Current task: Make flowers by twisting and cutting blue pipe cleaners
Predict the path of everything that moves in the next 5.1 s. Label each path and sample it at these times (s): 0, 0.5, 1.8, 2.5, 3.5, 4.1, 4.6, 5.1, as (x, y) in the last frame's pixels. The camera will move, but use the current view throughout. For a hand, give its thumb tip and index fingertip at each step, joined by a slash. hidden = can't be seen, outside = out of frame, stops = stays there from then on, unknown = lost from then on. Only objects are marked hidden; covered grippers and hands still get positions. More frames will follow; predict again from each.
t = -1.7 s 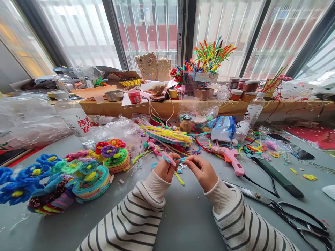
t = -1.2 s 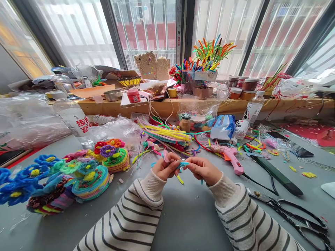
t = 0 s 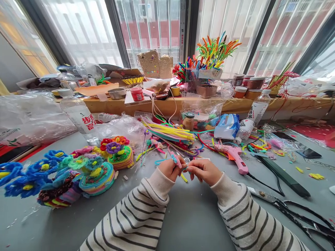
light blue pipe cleaner bundle: (185, 167) (188, 166) (187, 170) (183, 167) (159, 189) (162, 238) (145, 228) (181, 152)
left hand: (185, 165)/(183, 170) (186, 162)/(184, 167) (189, 166)/(181, 175) (185, 162)/(180, 169) (178, 151)/(176, 150) (180, 153)/(182, 152) (184, 155)/(186, 153) (190, 157)/(191, 152)
right hand: (186, 168)/(185, 174) (192, 164)/(187, 173) (188, 174)/(187, 171) (186, 170)/(187, 171) (174, 190)/(172, 189) outside (162, 219)/(157, 217) (190, 156)/(189, 161)

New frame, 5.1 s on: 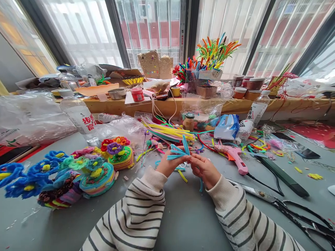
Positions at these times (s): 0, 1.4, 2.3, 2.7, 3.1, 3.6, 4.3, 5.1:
left hand: (191, 158)/(191, 152) (185, 154)/(179, 162) (187, 157)/(185, 159) (187, 158)/(187, 155) (187, 164)/(186, 163) (189, 158)/(187, 160) (185, 152)/(184, 153) (185, 153)/(180, 157)
right hand: (190, 156)/(190, 161) (187, 163)/(185, 159) (186, 165)/(184, 167) (185, 167)/(183, 171) (188, 170)/(184, 174) (183, 170)/(180, 170) (184, 164)/(181, 159) (184, 165)/(184, 167)

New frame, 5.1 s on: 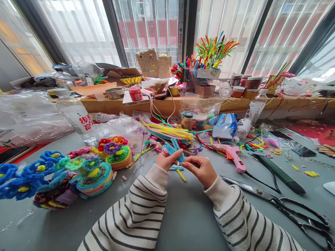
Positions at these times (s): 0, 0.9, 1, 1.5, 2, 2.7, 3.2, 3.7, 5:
left hand: (184, 152)/(179, 156) (182, 164)/(186, 155) (182, 160)/(183, 157) (183, 151)/(182, 151) (183, 151)/(180, 156) (184, 151)/(180, 151) (182, 151)/(180, 155) (186, 162)/(188, 149) (186, 154)/(179, 161)
right hand: (182, 164)/(182, 167) (190, 165)/(191, 173) (189, 165)/(190, 173) (184, 161)/(183, 167) (183, 164)/(186, 169) (184, 162)/(182, 165) (183, 164)/(182, 165) (189, 160)/(189, 168) (184, 164)/(185, 169)

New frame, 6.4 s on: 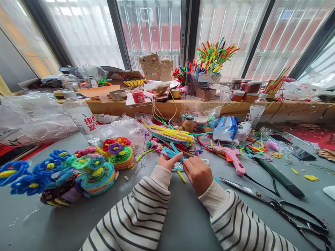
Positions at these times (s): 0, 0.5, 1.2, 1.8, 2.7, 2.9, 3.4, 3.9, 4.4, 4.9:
light blue pipe cleaner bundle: (174, 153) (181, 153) (186, 162) (189, 165) (185, 158) (187, 158) (189, 164) (192, 161) (192, 163) (193, 154)
left hand: (183, 154)/(174, 163) (186, 153)/(184, 157) (193, 169)/(190, 172) (192, 166)/(193, 170) (191, 163)/(187, 164) (191, 163)/(189, 167) (193, 170)/(191, 175) (192, 167)/(191, 170) (191, 165)/(188, 170) (183, 155)/(187, 153)
right hand: (185, 163)/(185, 167) (185, 163)/(181, 173) (191, 157)/(193, 160) (197, 152)/(196, 154) (190, 157)/(190, 161) (190, 158)/(191, 164) (189, 159)/(187, 159) (195, 155)/(195, 155) (193, 155)/(191, 157) (203, 149)/(202, 148)

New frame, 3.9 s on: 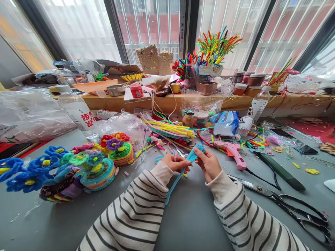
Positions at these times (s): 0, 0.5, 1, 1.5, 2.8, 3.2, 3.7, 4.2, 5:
light blue pipe cleaner bundle: (192, 156) (193, 158) (194, 149) (190, 152) (195, 147) (187, 154) (184, 166) (180, 165) (178, 145)
left hand: (192, 162)/(191, 166) (192, 160)/(188, 166) (184, 150)/(188, 148) (182, 147)/(182, 145) (184, 149)/(185, 151) (182, 148)/(184, 146) (190, 157)/(192, 158) (189, 156)/(188, 158) (184, 149)/(184, 147)
right hand: (196, 150)/(195, 150) (193, 150)/(191, 153) (204, 144)/(203, 143) (196, 148)/(194, 147) (201, 147)/(201, 145) (195, 151)/(192, 153) (194, 152)/(193, 153) (198, 153)/(197, 154) (192, 154)/(187, 161)

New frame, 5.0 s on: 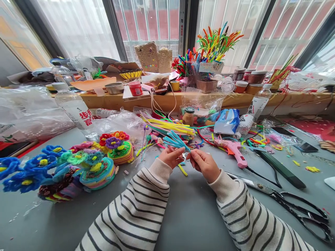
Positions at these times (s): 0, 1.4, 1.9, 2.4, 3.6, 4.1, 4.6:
left hand: (184, 148)/(184, 145) (183, 148)/(186, 151) (183, 148)/(186, 151) stops

